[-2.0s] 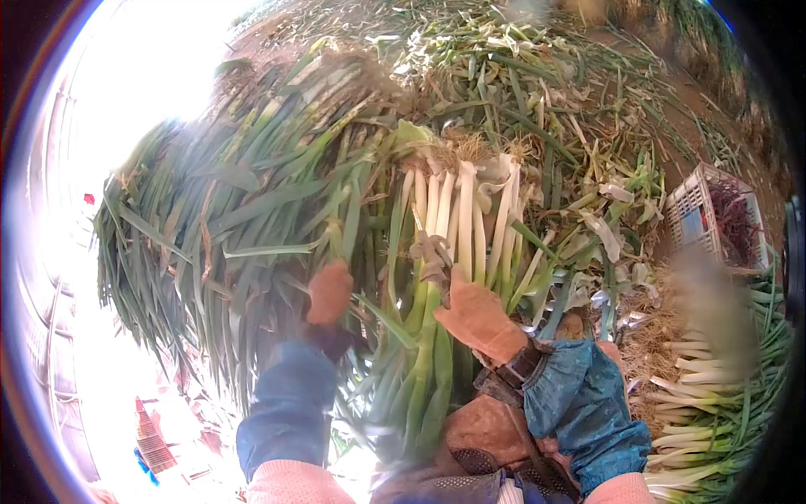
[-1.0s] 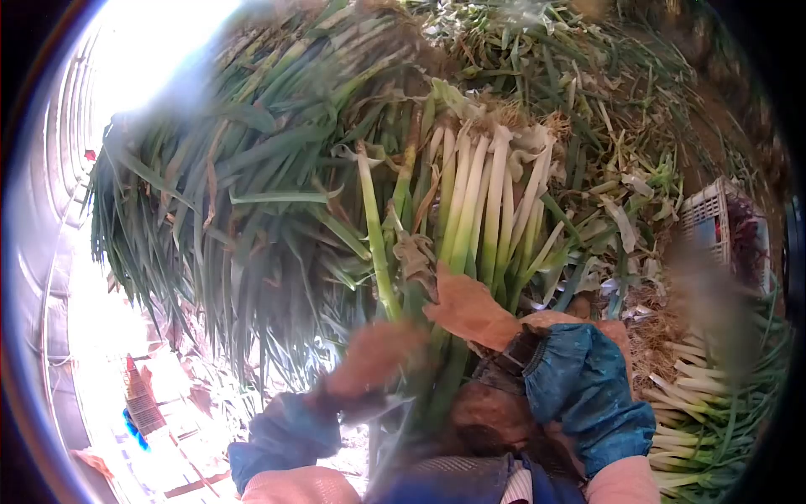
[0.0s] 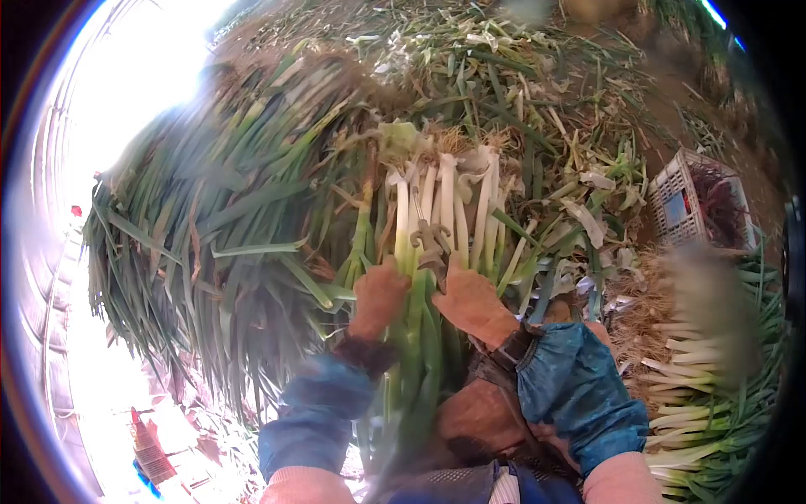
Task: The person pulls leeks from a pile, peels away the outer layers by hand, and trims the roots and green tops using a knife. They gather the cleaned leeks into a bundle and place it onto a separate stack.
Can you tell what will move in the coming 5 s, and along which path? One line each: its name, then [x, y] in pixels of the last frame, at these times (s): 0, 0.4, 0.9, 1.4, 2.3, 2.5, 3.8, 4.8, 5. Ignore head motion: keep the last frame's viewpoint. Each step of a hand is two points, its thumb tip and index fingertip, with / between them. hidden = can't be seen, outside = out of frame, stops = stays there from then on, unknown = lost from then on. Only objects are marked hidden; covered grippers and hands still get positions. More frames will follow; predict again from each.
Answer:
knife: [433, 249] [442, 248] [423, 267] [398, 294] [402, 296] [407, 288] [659, 244] hidden hidden
slender leek: [402, 262] [413, 273] [425, 441] stops
thick leek: [360, 237] [360, 237] [360, 237] [359, 246] [370, 310] [377, 324] [441, 313] [335, 428] [350, 418]
left hand: [407, 277]/[392, 271] [420, 296]/[406, 293] [406, 321]/[398, 306] [367, 253]/[354, 246] [376, 352]/[359, 329] [385, 373]/[370, 348] [413, 362]/[408, 328] [355, 447]/[350, 415] [364, 454]/[360, 428]
right hand: [442, 294]/[456, 273] [446, 289]/[461, 269] [429, 310]/[445, 290] [413, 335]/[426, 308] [416, 336]/[430, 313] [419, 328]/[432, 305] [635, 306]/[631, 313] [462, 204]/[441, 198] [347, 267]/[344, 252]

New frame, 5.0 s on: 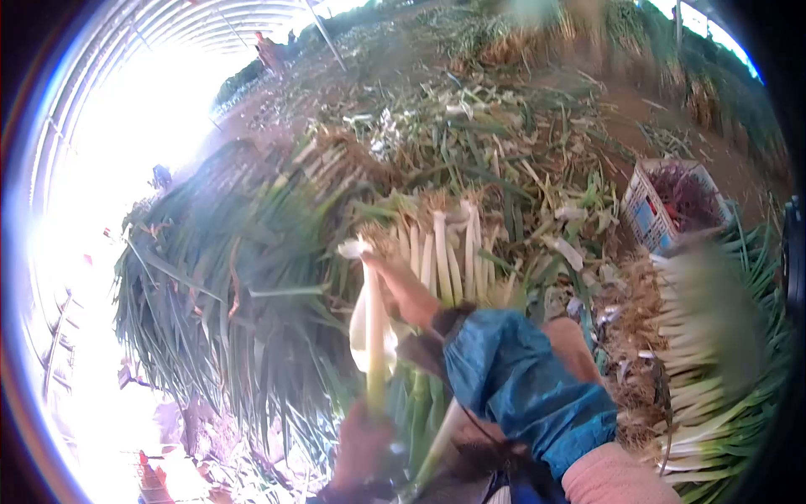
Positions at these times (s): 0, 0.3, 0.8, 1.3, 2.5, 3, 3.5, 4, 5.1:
thick leek: [375, 365] [379, 366] [408, 351] [426, 346] [472, 398] [423, 342] [390, 271] [399, 265] [368, 284]
peeled leek leaf: [368, 315] [401, 327] [478, 273] [573, 236] hidden hidden hidden hidden hidden
left hand: [386, 427]/[382, 405] [395, 437]/[392, 413] [392, 432]/[400, 404] [412, 418]/[416, 395] [460, 431]/[455, 393] [411, 394]/[406, 372] [395, 299]/[391, 290] [399, 303]/[410, 292] [376, 323]/[376, 316]
right hand: [371, 269]/[367, 265] [367, 283]/[365, 269] [473, 228]/[483, 225] [557, 168]/[565, 145] [382, 314]/[375, 308] [478, 126]/[486, 109] [439, 275]/[459, 256] [410, 269]/[402, 264] [477, 170]/[481, 167]

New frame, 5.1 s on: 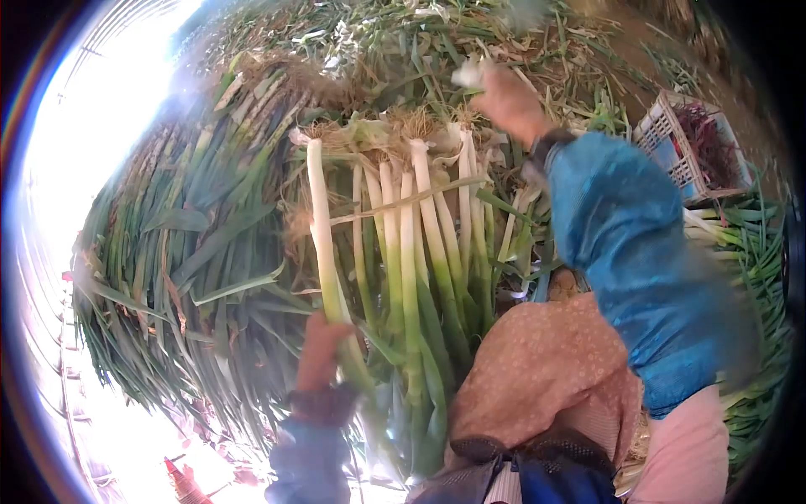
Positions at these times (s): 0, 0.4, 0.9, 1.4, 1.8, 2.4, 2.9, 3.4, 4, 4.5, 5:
thick leek: [329, 271] [354, 246] [360, 248] [389, 240] hidden hidden hidden hidden hidden hidden hidden
bundle of leeks: [416, 277] [416, 277] [416, 277] [416, 279] [417, 275] [357, 353] [545, 419] [558, 388] [565, 380] [574, 372] [579, 357]
handful of leek peelings: hidden hidden hidden hidden hidden hidden [511, 271] [511, 271] [566, 221] [535, 209] [543, 196]
left hand: [348, 330]/[347, 312] [363, 282]/[362, 273] [374, 269]/[368, 270] [398, 255]/[401, 253] [389, 266]/[396, 258] [312, 351]/[315, 312] [517, 429]/[511, 395] [546, 420]/[534, 345] [546, 416]/[520, 351] [553, 420]/[552, 339] [560, 399]/[555, 321]
right hand: [477, 84]/[482, 80] [476, 121]/[479, 117] [445, 227]/[463, 219] [428, 249]/[448, 247] [426, 270]/[426, 262] [365, 356]/[339, 318] [599, 395]/[560, 379] [696, 139]/[671, 140] [631, 92]/[635, 90] [564, 225]/[562, 176] [571, 172]/[575, 167]

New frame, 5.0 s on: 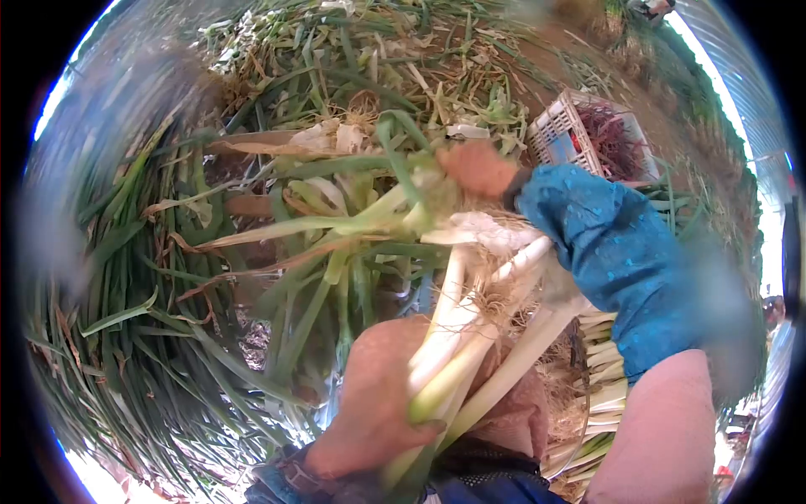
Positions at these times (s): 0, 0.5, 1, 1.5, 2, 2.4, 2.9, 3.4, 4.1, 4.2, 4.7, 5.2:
bundle of leeks: [460, 372] [475, 394] [469, 390] [480, 395] [491, 373] [494, 377] [484, 387] [474, 393] [461, 382] [454, 378] [459, 392] [462, 402]
handful of leek peelings: [409, 195] [497, 248] [450, 198] [567, 135] [565, 196] [602, 123] [671, 249] hidden hidden hidden hidden hidden
left hand: [445, 417]/[423, 337] [454, 432]/[434, 356] [445, 423]/[421, 352] [450, 438]/[442, 357] [458, 425]/[439, 349] [465, 432]/[459, 350] [453, 440]/[445, 366] [445, 442]/[424, 365] [433, 427]/[419, 373] [424, 424]/[409, 365] [429, 430]/[415, 367] [440, 435]/[419, 369]
right hand: [449, 168]/[455, 162] [492, 265]/[482, 245] [468, 180]/[478, 181] [574, 133]/[566, 137] [494, 217]/[494, 198] [631, 138]/[636, 133] [567, 223]/[571, 200] [559, 339]/[578, 321] [542, 206]/[544, 208] [547, 187]/[550, 185] [574, 255]/[596, 263] [552, 223]/[561, 217]

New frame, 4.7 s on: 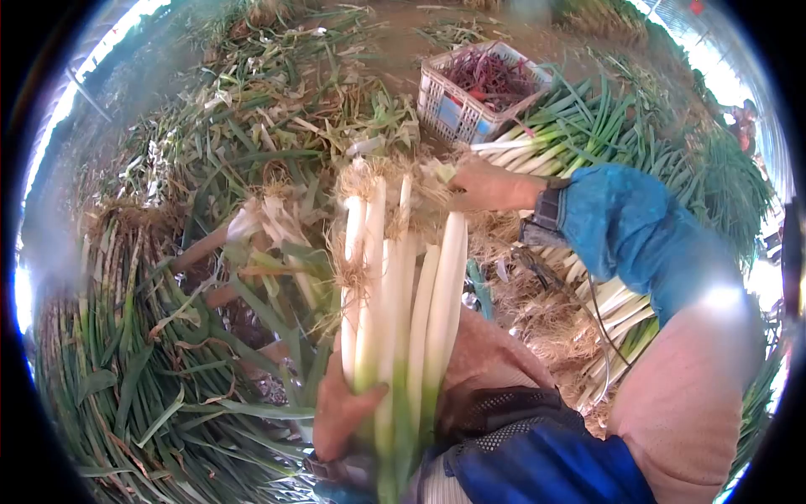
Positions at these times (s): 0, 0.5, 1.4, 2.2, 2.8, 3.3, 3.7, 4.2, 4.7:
bundle of leeks: [397, 346] [401, 353] [403, 350] [430, 348] [448, 346] [447, 350] [448, 326] [450, 346] [445, 363]
left hand: [383, 385]/[355, 342] [393, 385]/[359, 342] [406, 374]/[366, 319] unknown
right hand: [444, 193]/[473, 188] [433, 180]/[441, 170] [333, 269]/[312, 248] unknown

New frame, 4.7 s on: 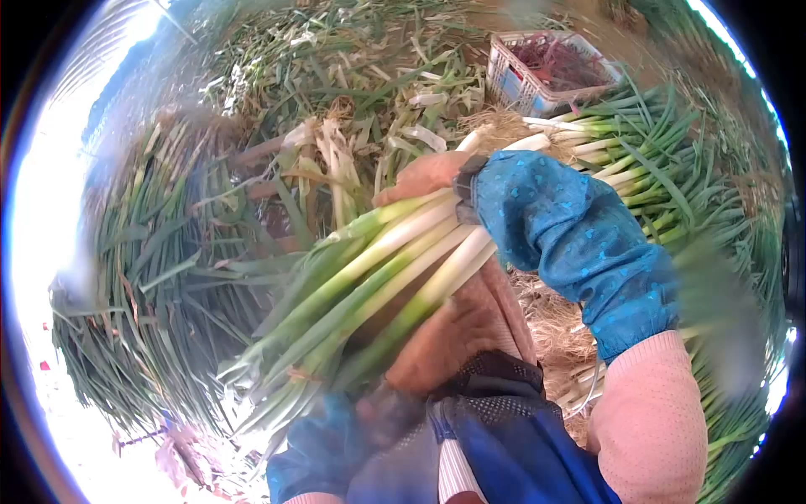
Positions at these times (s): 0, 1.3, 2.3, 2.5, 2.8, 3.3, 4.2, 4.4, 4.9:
bundle of leeks: [403, 258] [498, 103] [321, 274] [314, 269] [305, 225] [312, 197] [644, 210] [617, 140] [617, 140]
left hand: [454, 307]/[488, 310] [177, 371]/[309, 222] [287, 304]/[296, 284] [299, 290]/[316, 280] [357, 227]/[373, 224] [401, 214]/[410, 210] [512, 146]/[513, 137] [359, 141]/[360, 140] [345, 229]/[338, 225]
right hand: [385, 207]/[392, 205] [566, 432]/[561, 173] [300, 259]/[305, 268] [301, 275]/[312, 267] [310, 272]/[332, 245] [344, 267]/[372, 207] [618, 204]/[640, 208] [615, 208]/[626, 201] [419, 123]/[431, 120]

